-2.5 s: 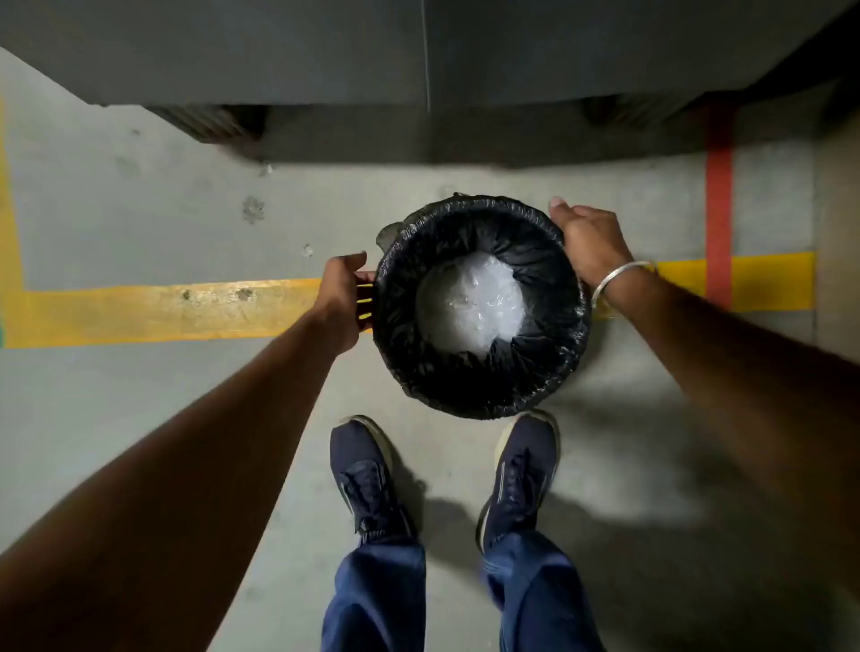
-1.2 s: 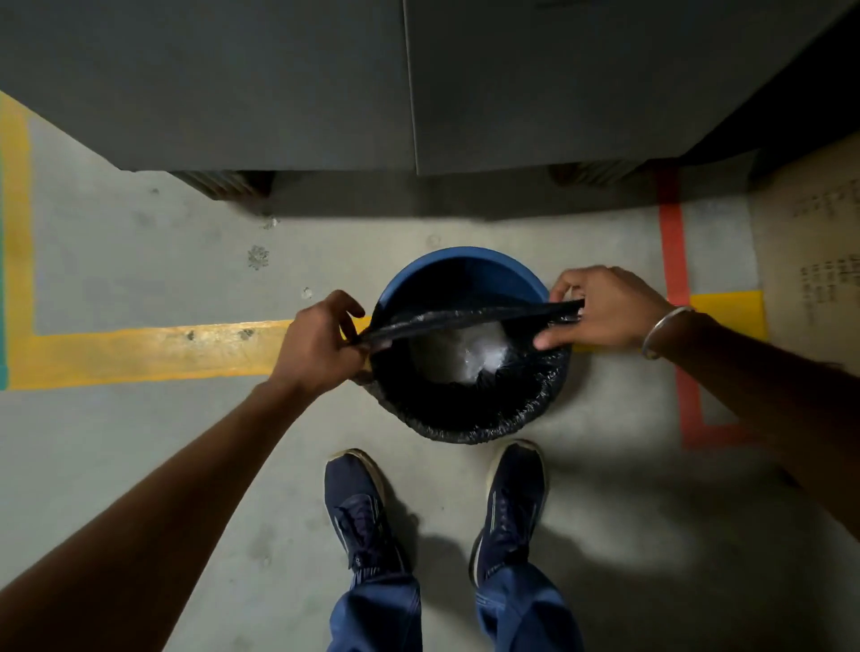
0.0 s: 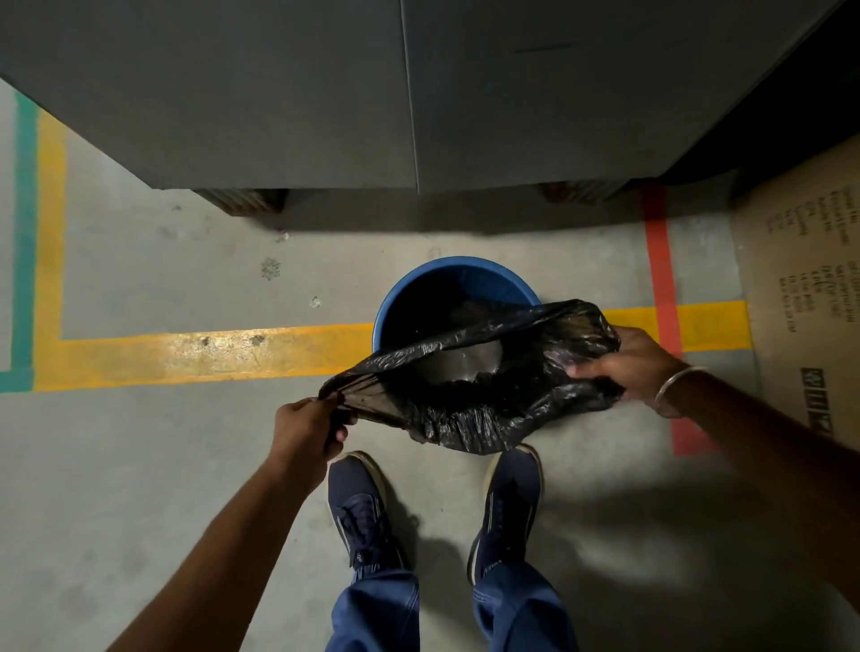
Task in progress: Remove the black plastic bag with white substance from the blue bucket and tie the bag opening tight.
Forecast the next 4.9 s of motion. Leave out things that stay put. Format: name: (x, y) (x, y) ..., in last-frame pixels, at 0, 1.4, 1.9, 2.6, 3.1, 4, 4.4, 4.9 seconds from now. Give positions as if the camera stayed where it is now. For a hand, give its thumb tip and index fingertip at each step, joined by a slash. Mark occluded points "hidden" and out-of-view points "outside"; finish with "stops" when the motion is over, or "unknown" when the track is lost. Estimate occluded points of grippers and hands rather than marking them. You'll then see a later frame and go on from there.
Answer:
black plastic bag with white substance: (473, 378) (429, 370) (439, 361) (452, 344) (454, 332) (463, 334) (467, 336) (455, 326)
left hand: (334, 400)/(343, 411) (309, 352)/(321, 346) (398, 362)/(360, 288) (432, 312)/(450, 294) (433, 310)/(452, 296) (445, 296)/(477, 297) (443, 355)/(452, 312) (419, 353)/(448, 335)
right hand: (569, 377)/(570, 353) (419, 354)/(436, 339) (480, 319)/(453, 321) (485, 303)/(456, 293) (499, 307)/(490, 310) (471, 292)/(455, 282) (432, 293)/(444, 279) (459, 296)/(456, 291)

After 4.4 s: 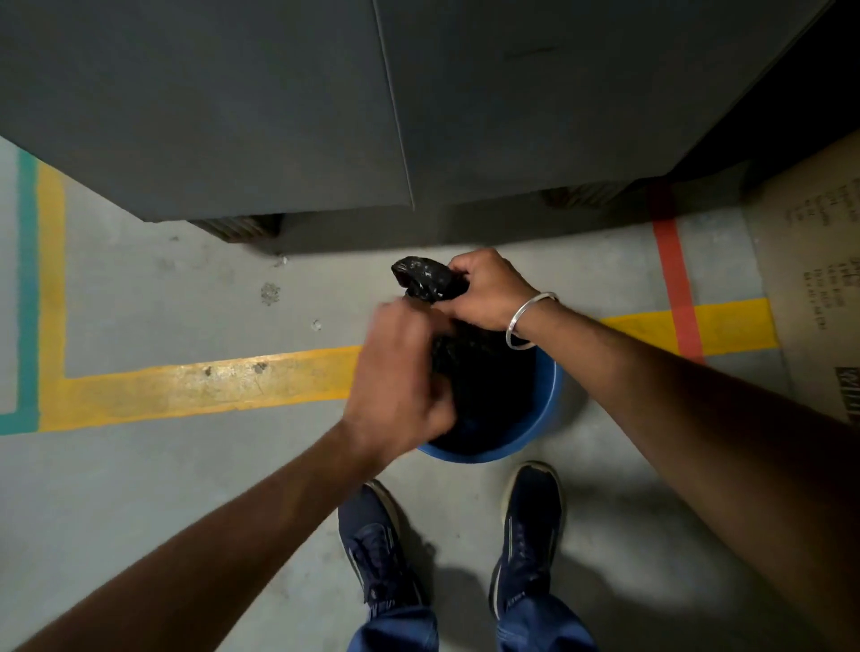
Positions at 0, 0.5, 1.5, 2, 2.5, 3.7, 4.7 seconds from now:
black plastic bag with white substance: (470, 360) (459, 347) (463, 332) (466, 336) (473, 338) (470, 354) (469, 355)
left hand: (444, 384)/(452, 337) (422, 376)/(452, 355) (444, 372)/(462, 335) (444, 370)/(449, 346) (444, 369)/(473, 333) (452, 341)/(459, 353) (454, 309)/(494, 330)
right hand: (431, 315)/(442, 300) (460, 316)/(456, 311) (506, 256)/(489, 251) (514, 269)/(498, 262) (525, 286)/(514, 274) (476, 373)/(475, 360) (467, 364)/(474, 350)

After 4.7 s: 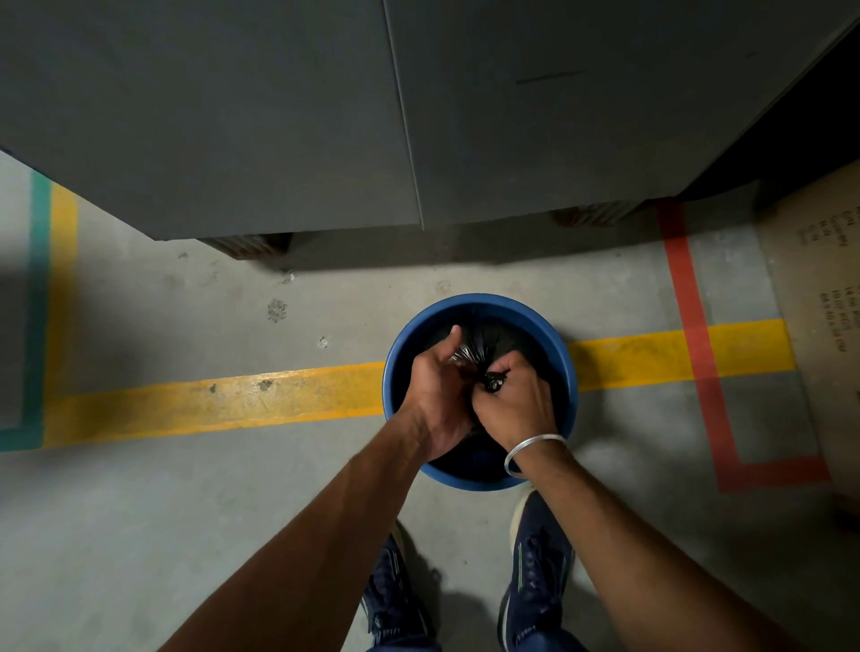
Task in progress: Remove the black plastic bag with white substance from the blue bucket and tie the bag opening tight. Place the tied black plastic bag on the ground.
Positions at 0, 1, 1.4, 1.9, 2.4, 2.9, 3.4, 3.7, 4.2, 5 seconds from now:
black plastic bag with white substance: (480, 379) (471, 384) (470, 385) (471, 383) (469, 383) (469, 379) (324, 354) (169, 369) (228, 410) (220, 416)
left hand: (465, 332)/(506, 353) (475, 381)/(467, 374) (460, 382)/(464, 372) (458, 379)/(459, 370) (439, 408)/(447, 373) (431, 389)/(447, 368) (261, 374)/(285, 325) (138, 395)/(151, 366) (216, 427)/(225, 411) (322, 603)/(338, 576)
right hand: (477, 388)/(485, 374) (486, 394)/(465, 375) (485, 391)/(470, 372) (469, 397)/(467, 390) (490, 404)/(488, 355) (500, 378)/(493, 355) (353, 360)/(370, 323) (205, 386)/(224, 359) (258, 423)/(273, 398) (473, 637)/(483, 596)

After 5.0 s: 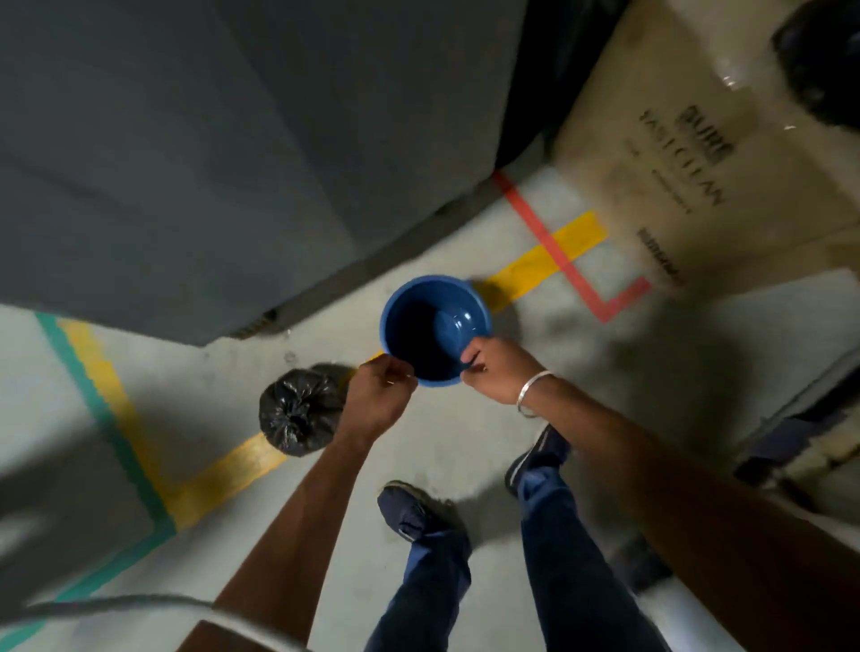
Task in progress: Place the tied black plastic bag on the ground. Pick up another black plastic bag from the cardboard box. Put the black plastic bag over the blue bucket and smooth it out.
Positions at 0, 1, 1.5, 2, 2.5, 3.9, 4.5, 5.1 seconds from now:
empty black plastic bag: (820, 61) (820, 61) (838, 105) outside outside (495, 131) (276, 50) (429, 279)
left hand: (414, 380)/(415, 377) outside outside outside outside (548, 418)/(330, 219) (319, 355)/(183, 257) (342, 382)/(298, 330)
right hand: (465, 377)/(464, 367) outside outside outside outside outside outside (582, 197)/(573, 179)

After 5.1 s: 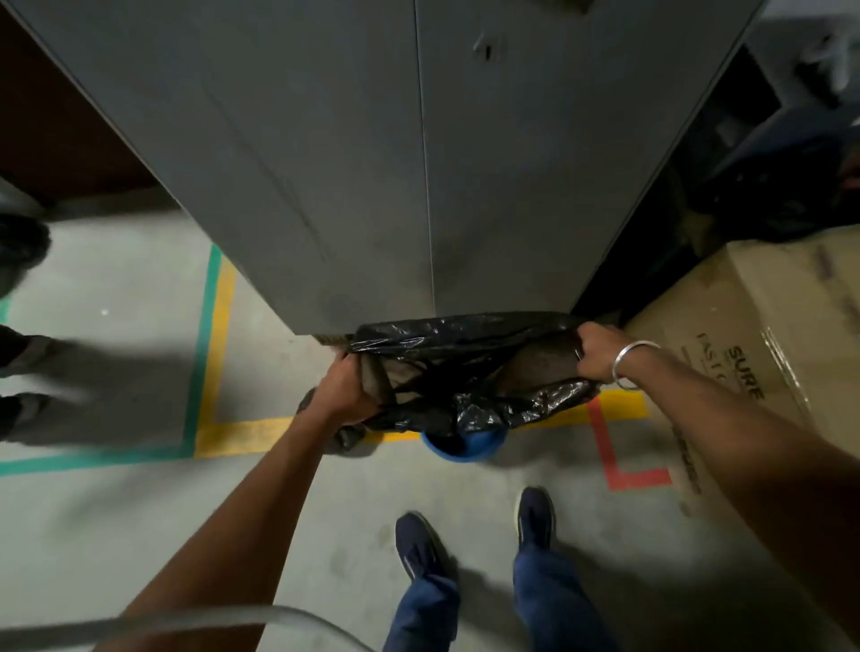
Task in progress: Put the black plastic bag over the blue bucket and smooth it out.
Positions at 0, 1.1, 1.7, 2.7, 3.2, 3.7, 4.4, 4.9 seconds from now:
empty black plastic bag: (468, 372) (469, 413) (466, 416) stops
left hand: (381, 399)/(372, 359) (398, 440)/(396, 410) (403, 439)/(411, 418) (413, 409)/(415, 404) (412, 448)/(417, 434) (416, 450)/(419, 446) (420, 453)/(423, 449) (456, 428)/(454, 418)
right hand: (577, 367)/(579, 354) (540, 418)/(535, 399) (536, 433)/(519, 427) (517, 409)/(510, 408) (521, 449)/(517, 442) (505, 434)/(501, 437) (509, 438)/(508, 437) (470, 434)/(466, 413)

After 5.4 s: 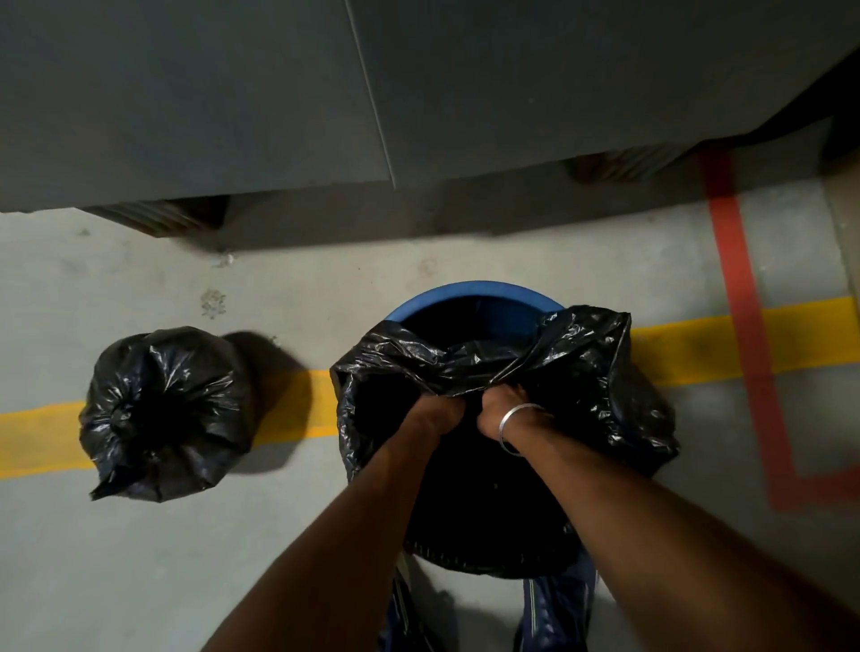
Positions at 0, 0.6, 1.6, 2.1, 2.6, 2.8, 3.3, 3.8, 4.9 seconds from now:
empty black plastic bag: (490, 433) (492, 425) (479, 419) (479, 419) (482, 400) stops
left hand: (454, 399)/(450, 391) (438, 323)/(437, 292) (310, 409)/(327, 408) (339, 463)/(361, 476) (375, 477)/(413, 467) (352, 500)/(417, 507) (440, 422)/(451, 399) (461, 444)/(479, 436) (394, 229)/(419, 261)
right hand: (486, 413)/(486, 392) (504, 313)/(507, 277) (711, 339)/(656, 372) (663, 437)/(603, 452) (636, 455)/(568, 449) (634, 483)/(553, 489) (497, 413)/(496, 380) (494, 449)/(471, 403) (541, 191)/(521, 256)

